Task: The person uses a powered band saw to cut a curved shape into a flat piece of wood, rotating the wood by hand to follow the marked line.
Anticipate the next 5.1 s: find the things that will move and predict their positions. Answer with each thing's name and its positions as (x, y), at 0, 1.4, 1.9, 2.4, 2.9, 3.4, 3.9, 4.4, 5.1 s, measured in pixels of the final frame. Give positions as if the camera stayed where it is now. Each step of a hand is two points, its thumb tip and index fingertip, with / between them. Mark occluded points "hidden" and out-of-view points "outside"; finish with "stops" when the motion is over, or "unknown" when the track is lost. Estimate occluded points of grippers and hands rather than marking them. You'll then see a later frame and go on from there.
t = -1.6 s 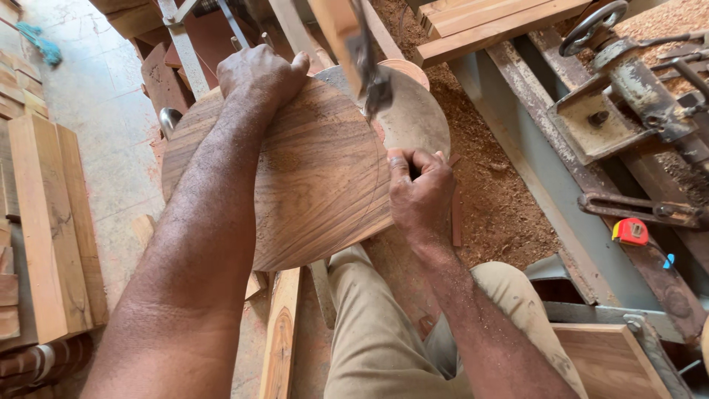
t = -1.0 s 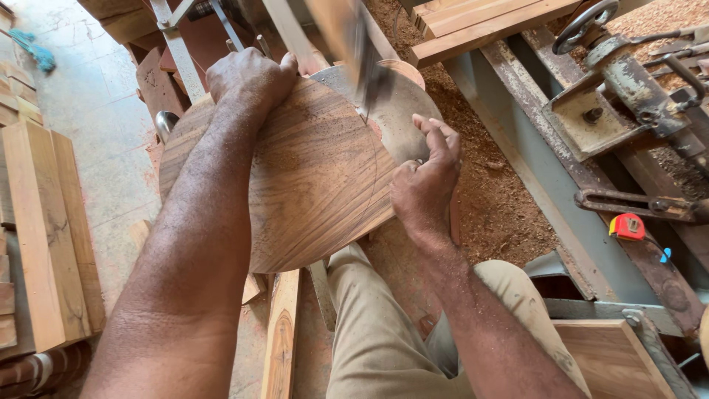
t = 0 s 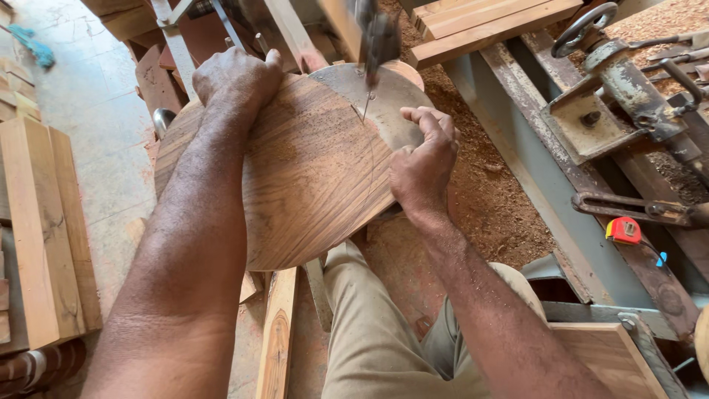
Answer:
round dark wooden board: (277, 172) (275, 167) (277, 169) (280, 179) (271, 177) (270, 180) (269, 182) (265, 183) (260, 183)
left hand: (275, 54)/(246, 82) (253, 54)/(228, 86) (248, 55)/(226, 90) (303, 174)/(258, 90) (277, 254)/(332, 199) (286, 253)/(332, 195) (292, 262)/(333, 194) (298, 265)/(330, 193) (298, 258)/(332, 193)
right hand: (418, 153)/(406, 118) (413, 132)/(399, 106) (416, 122)/(400, 99) (410, 122)/(395, 103) (403, 114)/(389, 98) (400, 115)/(386, 95) (398, 111)/(384, 96) (396, 104)/(382, 94) (386, 92)/(374, 97)

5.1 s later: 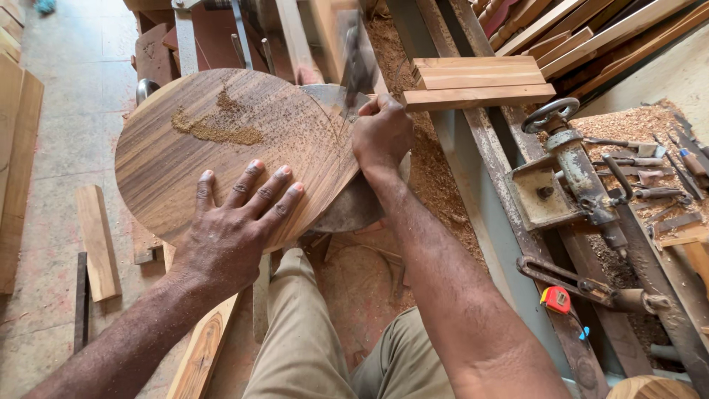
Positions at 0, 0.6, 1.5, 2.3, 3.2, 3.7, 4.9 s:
left hand: (252, 242)/(302, 186) (274, 251)/(304, 181) (266, 232)/(301, 181) (274, 226)/(300, 176) (281, 217)/(297, 173) (280, 222)/(300, 171) (283, 212)/(298, 168)
right hand: (376, 110)/(364, 112) (376, 102)/(362, 109) (359, 80)/(358, 107) (343, 74)/(354, 107) (362, 67)/(352, 94) (358, 69)/(353, 97) (355, 64)/(351, 82)

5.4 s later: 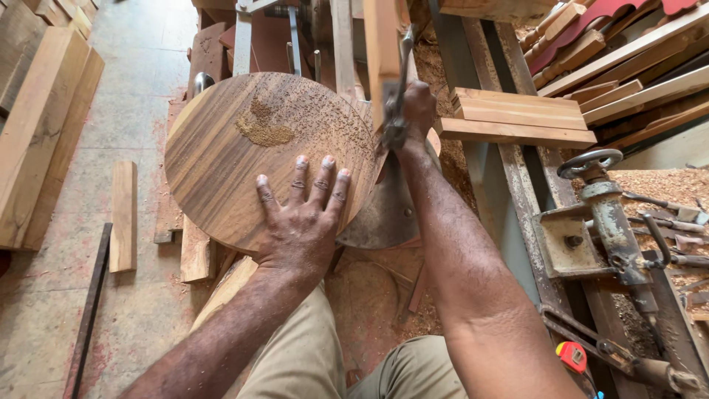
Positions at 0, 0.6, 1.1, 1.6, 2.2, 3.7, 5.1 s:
left hand: (322, 209)/(342, 169) (329, 209)/(342, 166) (333, 211)/(344, 164) (358, 210)/(352, 162) (358, 219)/(350, 162) (368, 210)/(354, 151) (361, 186)/(353, 149)
right hand: (404, 78)/(396, 92) (396, 76)/(396, 80) (396, 68)/(397, 74) (397, 66)/(396, 73) (398, 63)/(391, 72) (379, 59)/(379, 62) (371, 59)/(371, 61)

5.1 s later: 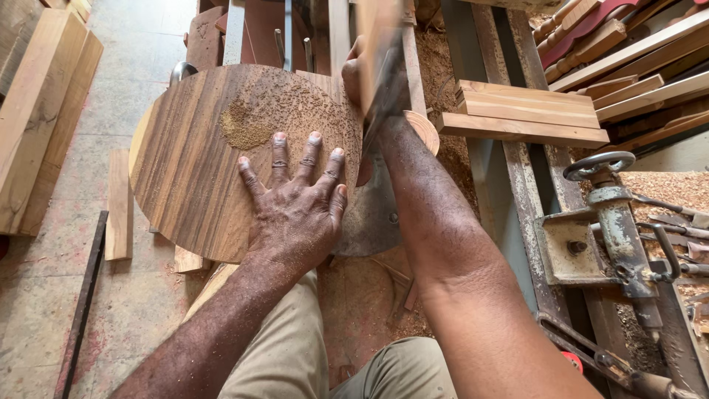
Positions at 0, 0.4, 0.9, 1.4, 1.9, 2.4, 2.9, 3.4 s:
round dark wooden board: (246, 163) (244, 164) (244, 163) (243, 160) (254, 158) (287, 151) (293, 154) (277, 143)
curved wooden offcut: hidden hidden (339, 88) (335, 85) (341, 80) (404, 111) (439, 146) (405, 290)
left hand: (341, 188)/(335, 149) (343, 187)/(336, 147) (343, 185)/(337, 146) (344, 185)/(336, 146) (346, 189)/(339, 147) (353, 242)/(355, 167) (345, 238)/(356, 170) (341, 195)/(347, 160)
right hand: (365, 50)/(365, 52) (364, 50)/(364, 51) (361, 50)/(360, 52) (361, 49)/(359, 52) (377, 46)/(376, 49) (434, 84)/(430, 95) (465, 139)/(474, 130) (400, 278)/(397, 283)

